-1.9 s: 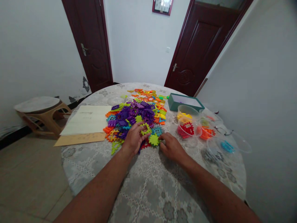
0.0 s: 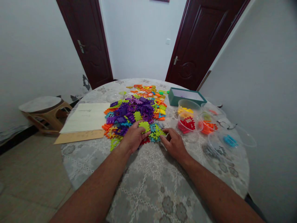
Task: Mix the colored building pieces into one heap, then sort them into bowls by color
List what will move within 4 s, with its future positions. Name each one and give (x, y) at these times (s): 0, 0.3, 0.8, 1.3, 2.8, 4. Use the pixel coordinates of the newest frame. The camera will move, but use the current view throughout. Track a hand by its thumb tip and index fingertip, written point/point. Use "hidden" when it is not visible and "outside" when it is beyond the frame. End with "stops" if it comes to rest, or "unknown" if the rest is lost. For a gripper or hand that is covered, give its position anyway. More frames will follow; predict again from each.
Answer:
bunch of lime green building pieces: (144, 127) (150, 131) (144, 127) (153, 132) (188, 118) (207, 117)
left hand: (147, 130)/(147, 122) (155, 135)/(154, 126) (145, 129)/(144, 123) (154, 139)/(156, 127) (156, 128)/(153, 127) (147, 129)/(150, 127)
right hand: (162, 136)/(162, 133) (157, 139)/(156, 133) (157, 143)/(156, 139) (160, 139)/(158, 134) (186, 121)/(185, 116) (164, 130)/(161, 122)

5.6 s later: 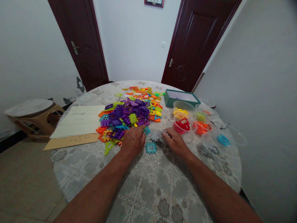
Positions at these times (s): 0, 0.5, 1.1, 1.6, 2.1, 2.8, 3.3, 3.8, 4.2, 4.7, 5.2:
bunch of gray building pieces: (157, 138) (157, 137) (154, 134) (150, 133) (150, 132) (161, 134) (221, 139) (211, 150) stops
light blue square frame piece: (151, 148) (151, 148) (151, 148) (151, 148) (151, 148) (151, 148) (151, 148) (151, 148) (151, 148) (154, 145) (158, 138)
left hand: (144, 134)/(145, 129) (144, 133)/(146, 128) (151, 136)/(152, 131) (148, 132)/(146, 128) (151, 134)/(150, 128) (158, 136)/(157, 130) (150, 132)/(149, 131) (144, 128)/(144, 127) (140, 125)/(141, 124) (144, 136)/(146, 130) (144, 140)/(144, 137)
right hand: (163, 134)/(164, 138) (157, 141)/(156, 132) (160, 135)/(157, 131) (159, 144)/(159, 133) (161, 136)/(163, 137) (163, 139)/(164, 135) (220, 143)/(216, 137) (219, 140)/(214, 137) (166, 154)/(162, 148) (156, 147)/(155, 144) (160, 140)/(158, 140)

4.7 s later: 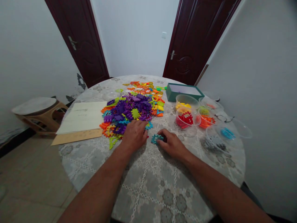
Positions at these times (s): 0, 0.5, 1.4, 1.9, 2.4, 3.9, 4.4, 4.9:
light blue square frame piece: (157, 139) (161, 132) (161, 127) (148, 124) (139, 121) (157, 133) (242, 116) hidden
bright blue building piece: hidden hidden hidden hidden (150, 130) (156, 136) (237, 119) hidden
left hand: (147, 131)/(149, 124) (147, 135)/(147, 132) (148, 126)/(149, 126) (148, 127)/(145, 118) (140, 122)/(137, 114) (158, 136)/(156, 120) (160, 131)/(157, 124) (150, 122)/(148, 120)
right hand: (159, 141)/(158, 138) (163, 134)/(161, 134) (166, 131)/(161, 126) (159, 137)/(155, 122) (152, 136)/(152, 130) (158, 137)/(157, 127) (239, 118)/(243, 113) (233, 115)/(229, 112)

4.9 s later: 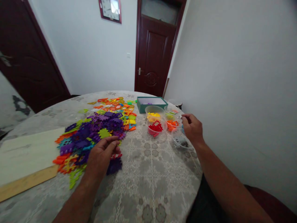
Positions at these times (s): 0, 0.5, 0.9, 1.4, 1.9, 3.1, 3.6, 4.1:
dark purple square piece: (114, 165) (114, 165) (119, 167) (130, 153) (134, 153) (132, 151) (132, 149) (128, 152)
dark purple toothed piece: hidden hidden (108, 169) (108, 169) hidden hidden (108, 162) (124, 156)
left hand: (120, 140)/(119, 139) (89, 139)/(91, 136) (88, 139)/(93, 136) (94, 139)/(98, 137) (108, 141)/(114, 140) (112, 169)/(115, 162) (113, 160)/(112, 152) (120, 153)/(123, 145)
right hand: (185, 118)/(182, 116) (125, 161)/(120, 153) (117, 176)/(112, 162) (131, 153)/(127, 155) (130, 156)/(129, 156) (132, 154)/(130, 153) (133, 151)/(131, 150) (130, 153)/(125, 149)

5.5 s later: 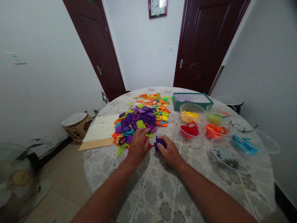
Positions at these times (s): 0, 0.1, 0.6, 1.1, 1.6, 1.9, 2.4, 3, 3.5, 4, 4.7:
dark purple square piece: (160, 144) (160, 144) (160, 144) (163, 139) (167, 138) (169, 136) (161, 141) (162, 141) (180, 104) hidden hidden
light purple building piece: (149, 134) (149, 134) (152, 137) (155, 139) (155, 141) (154, 139) (156, 139) hidden hidden hidden hidden
left hand: (147, 138)/(151, 130) (148, 135)/(153, 127) (150, 133)/(153, 129) (153, 137)/(156, 137) (154, 137)/(158, 137) (153, 135)/(155, 137) (153, 136)/(156, 137) (151, 138)/(154, 136) (151, 138)/(155, 138) stops
right hand: (159, 144)/(157, 141) (158, 144)/(157, 142) (159, 144)/(157, 143) (163, 140)/(162, 136) (164, 139)/(167, 132) (167, 135)/(168, 132) (159, 143)/(160, 138) (160, 143)/(161, 135) (177, 108)/(178, 104) unknown

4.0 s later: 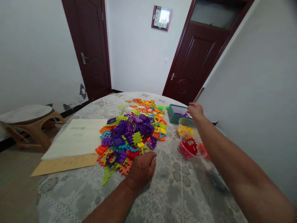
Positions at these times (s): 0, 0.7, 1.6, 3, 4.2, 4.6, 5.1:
orange building piece: hidden hidden hidden hidden (98, 170) (109, 158) (120, 154)
left hand: (155, 159)/(158, 159) (154, 159)/(158, 159) (150, 152)/(149, 142) (148, 150)/(151, 144) (153, 161)/(157, 152) (116, 156)/(108, 146) (133, 165)/(126, 152)

